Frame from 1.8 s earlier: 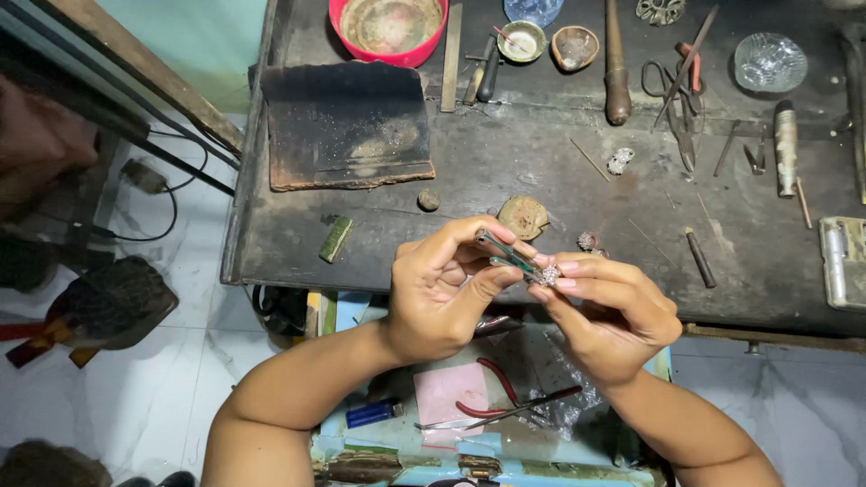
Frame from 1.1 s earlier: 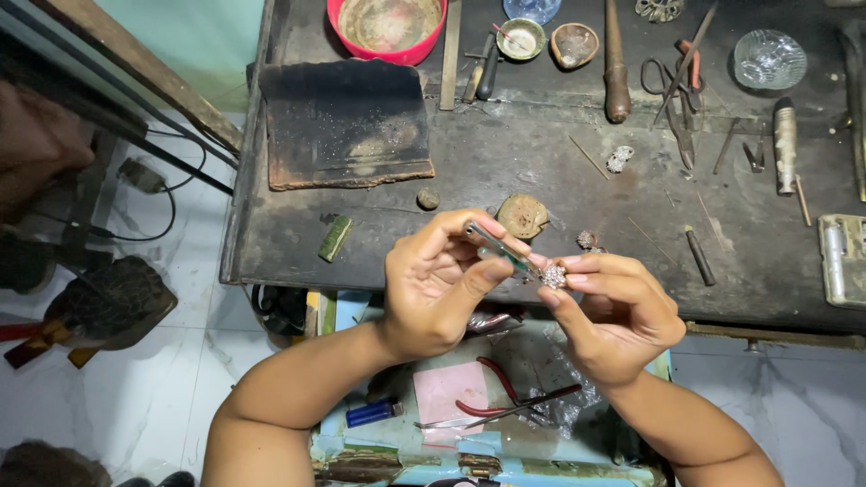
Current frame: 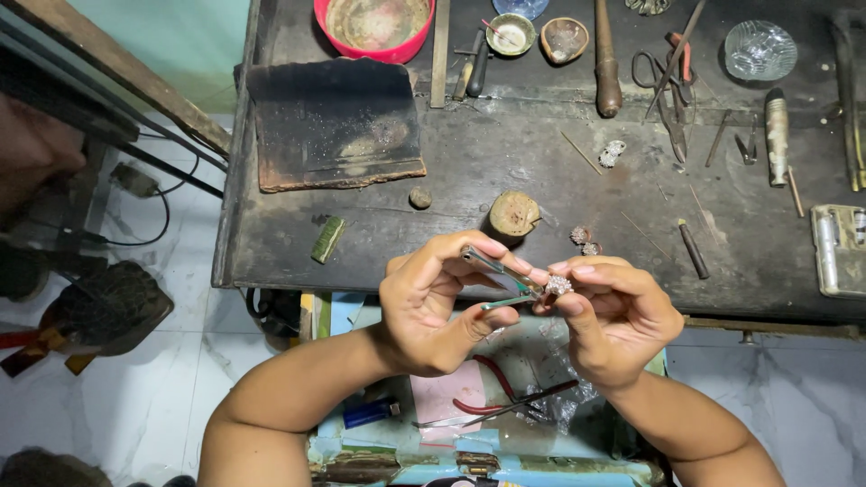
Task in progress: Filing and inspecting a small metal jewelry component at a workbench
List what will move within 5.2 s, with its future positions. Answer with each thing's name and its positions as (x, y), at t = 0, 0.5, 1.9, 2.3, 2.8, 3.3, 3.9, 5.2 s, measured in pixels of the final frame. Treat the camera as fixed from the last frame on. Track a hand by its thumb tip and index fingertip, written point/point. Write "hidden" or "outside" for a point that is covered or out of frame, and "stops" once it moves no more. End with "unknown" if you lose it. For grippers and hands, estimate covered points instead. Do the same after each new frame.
small silver jewelry piece: (558, 285) (549, 285) (574, 208) (592, 191) (657, 247) (653, 263) (490, 199) (491, 208)
metal nail clipper: (503, 279) (500, 273) hidden (456, 395) stops
long flat metal file: (675, 58) (675, 58) (675, 58) (675, 58) (694, 33) (726, 6) (440, 252) (470, 211)
left hand: (517, 315)/(502, 256) (508, 306)/(493, 249) outside (651, 295)/(683, 264) (673, 83)/(689, 83) (679, 47)/(689, 65) (416, 295)/(423, 282) (454, 247)/(471, 224)
right hand: (568, 297)/(582, 277) (561, 293)/(556, 279) (575, 215)/(586, 203) (586, 210)/(596, 192) (655, 263)/(669, 237) (656, 279)/(661, 243) (478, 208)/(486, 190) (494, 218)/(497, 200)

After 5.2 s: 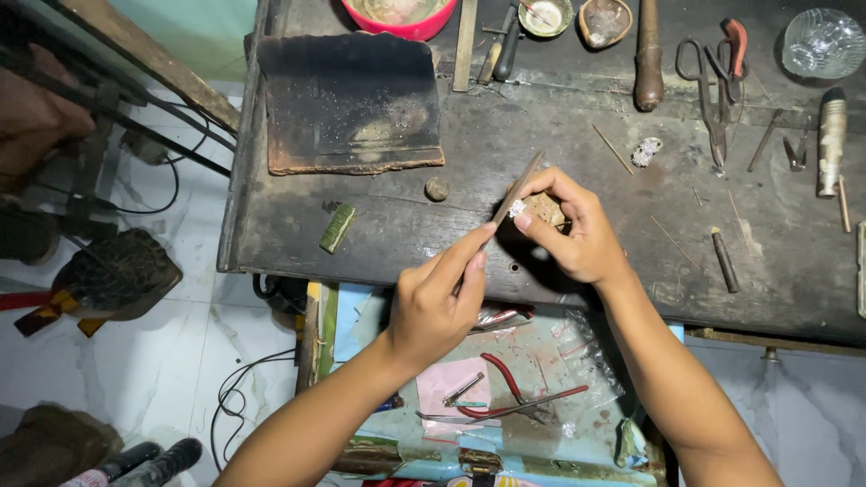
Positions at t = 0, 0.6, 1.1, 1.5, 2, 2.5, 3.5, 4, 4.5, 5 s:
long flat metal file: (498, 216) (506, 211) (514, 209) (510, 221) (505, 230) (505, 231) (504, 233) (511, 230) (511, 227) (523, 179)
left hand: (478, 255)/(499, 231) (484, 246)/(503, 221) (494, 244)/(513, 217) (489, 253)/(509, 228) (484, 263)/(503, 238) (483, 264)/(503, 239) (485, 267)/(503, 244) (492, 262)/(511, 239) (492, 259)/(510, 236) (506, 216)/(523, 189)

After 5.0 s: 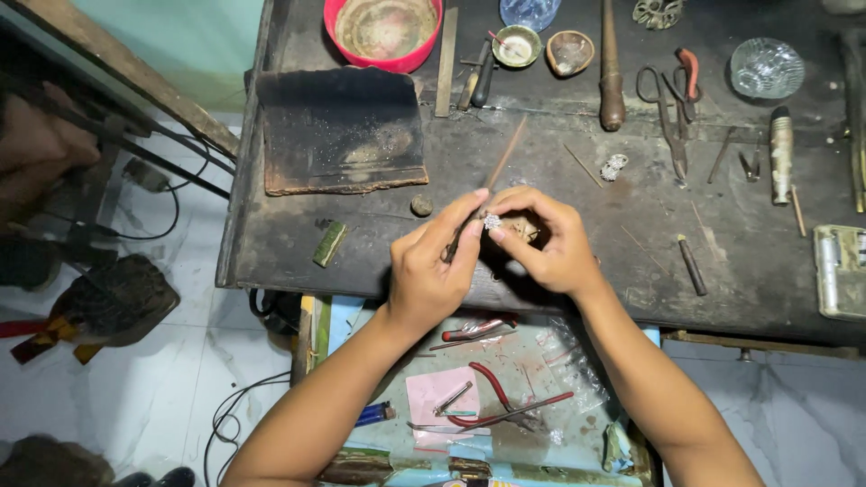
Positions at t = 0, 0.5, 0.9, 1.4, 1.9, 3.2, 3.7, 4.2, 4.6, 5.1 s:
small silver jewelry piece: (492, 222) (541, 304) (553, 320) (559, 326) (548, 316) (544, 324) (541, 323) (551, 308) (537, 293) (522, 280)
long flat metal file: (487, 187) (538, 236) (549, 252) (557, 257) (549, 256) (553, 273) (557, 278) (544, 262) (510, 226) (523, 233)
left hand: (475, 221)/(488, 196) (526, 314)/(527, 289) (544, 346)/(537, 308) (553, 358)/(536, 316) (545, 349)/(530, 319) (520, 341)/(527, 332) (539, 359)/(533, 338) (531, 327)/(529, 316) (519, 296)/(521, 296) (512, 288)/(527, 291)
right hand: (491, 233)/(496, 213) (544, 314)/(545, 287) (563, 330)/(558, 292) (575, 348)/(561, 303) (569, 317)/(555, 291) (566, 334)/(543, 308) (557, 333)/(532, 309) (565, 313)/(549, 285) (539, 308)/(545, 283) (511, 308)/(534, 269)

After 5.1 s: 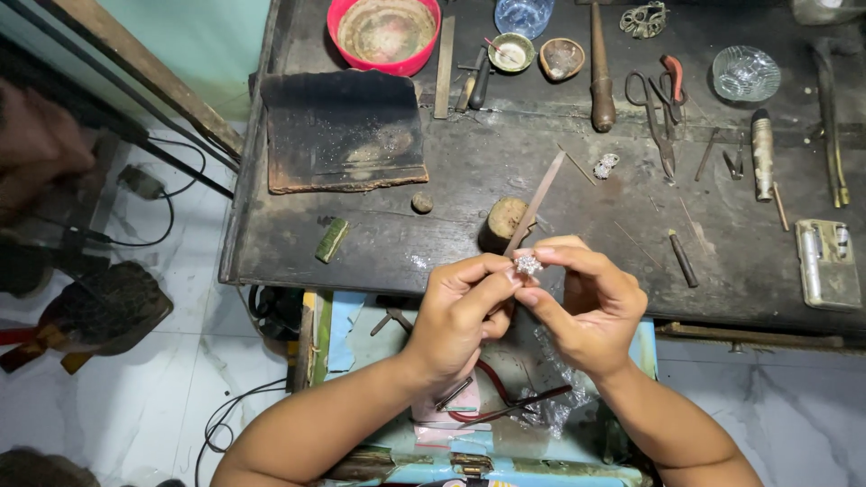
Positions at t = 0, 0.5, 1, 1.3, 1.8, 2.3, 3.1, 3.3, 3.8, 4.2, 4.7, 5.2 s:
small silver jewelry piece: (526, 265) (538, 261) (514, 268) (510, 272) (512, 278) (509, 288) (512, 296) (512, 296) (525, 281) (510, 281) (521, 251) (527, 237)
long flat metal file: (526, 221) (478, 218) (472, 200) (467, 200) (476, 204) (473, 204) (480, 206) (480, 208) (460, 204) (480, 207) (453, 207) (460, 209)
left hand: (516, 274)/(531, 276) (509, 274)/(509, 266) (503, 270)/(505, 249) (499, 267)/(501, 260) (494, 276)/(499, 264) (494, 279)/(503, 275) (497, 287)/(503, 288) (496, 285)/(504, 288) (491, 280)/(492, 265) (496, 274)/(505, 281) (491, 261)/(500, 252) (490, 273)/(499, 265)
right hand: (516, 291)/(538, 253) (527, 289)/(547, 253) (515, 294)/(536, 254) (507, 294)/(527, 264) (505, 296)/(535, 261) (500, 300)/(524, 284) (508, 311)/(528, 297) (507, 311)/(528, 297) (511, 293)/(539, 276) (500, 292)/(518, 273) (515, 271)/(532, 237) (516, 263)/(532, 223)

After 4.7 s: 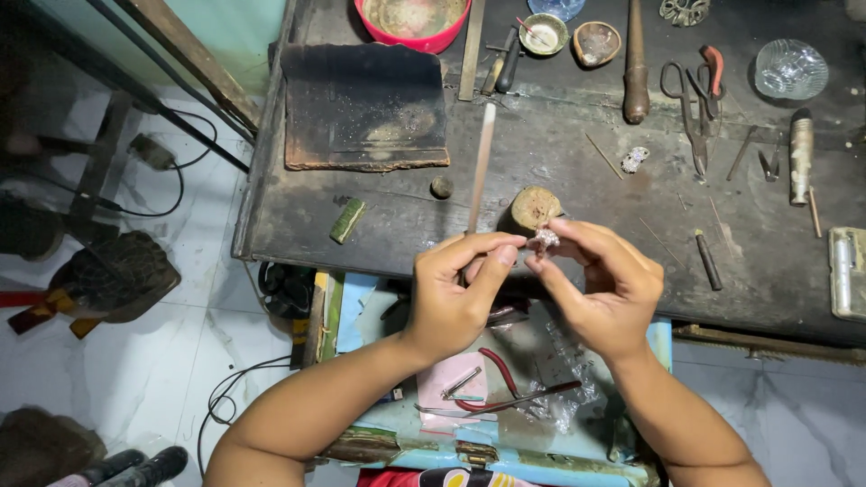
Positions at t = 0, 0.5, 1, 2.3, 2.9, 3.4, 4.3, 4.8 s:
small silver jewelry piece: (544, 239) (549, 225) (541, 235) (544, 282) (575, 201) (617, 231) (599, 237) (595, 258)
long flat metal file: (478, 189) (486, 192) (487, 195) (498, 240) (536, 357) (530, 399) (525, 390) (516, 388)
left hand: (514, 248)/(524, 240) (512, 260)/(523, 252) (523, 264)/(526, 253) (533, 304)/(539, 294) (515, 373)/(519, 368) (507, 398)/(498, 394) (502, 389)/(495, 385) (500, 389)/(496, 384)
right hand: (536, 259)/(557, 226) (536, 252)/(556, 211) (533, 259)/(549, 224) (546, 299)/(548, 270) (560, 214)/(579, 192) (610, 250)/(622, 221) (592, 257)/(611, 229) (585, 274)/(625, 232)

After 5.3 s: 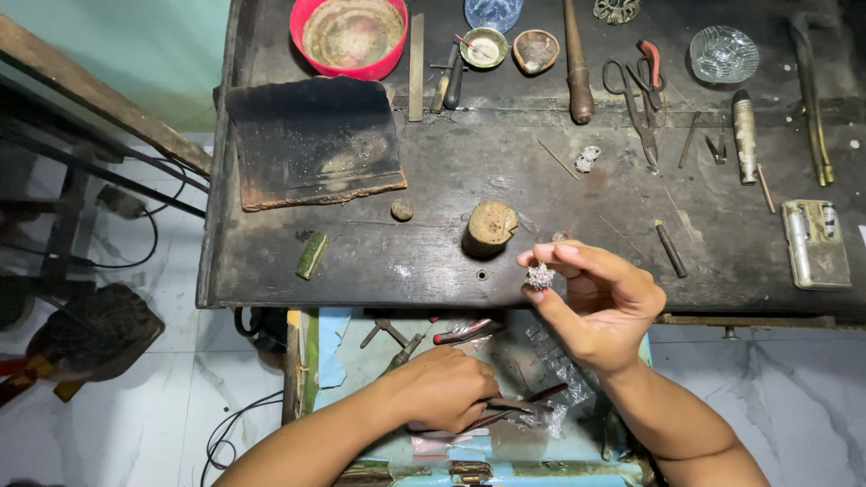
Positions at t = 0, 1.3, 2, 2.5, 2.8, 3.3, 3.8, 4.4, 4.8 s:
small silver jewelry piece: (539, 276) (545, 281) (497, 204) (475, 207) (472, 207) (469, 207) (470, 213) stops
long flat metal file: (495, 402) (498, 401) (450, 259) (444, 248) (450, 244) (452, 243) (454, 238) stops
left hand: (479, 405)/(477, 399) (478, 404)/(474, 399) (431, 302)/(443, 266) (434, 275)/(446, 247) (440, 275)/(451, 247) (443, 270)/(455, 245) (443, 266)/(456, 240) stops
right hand: (534, 290)/(562, 253) (532, 299)/(553, 269) (493, 213)/(507, 189) (483, 209)/(472, 192) (480, 212)/(471, 203) (481, 214)/(470, 205) (478, 221)/(470, 209) stops

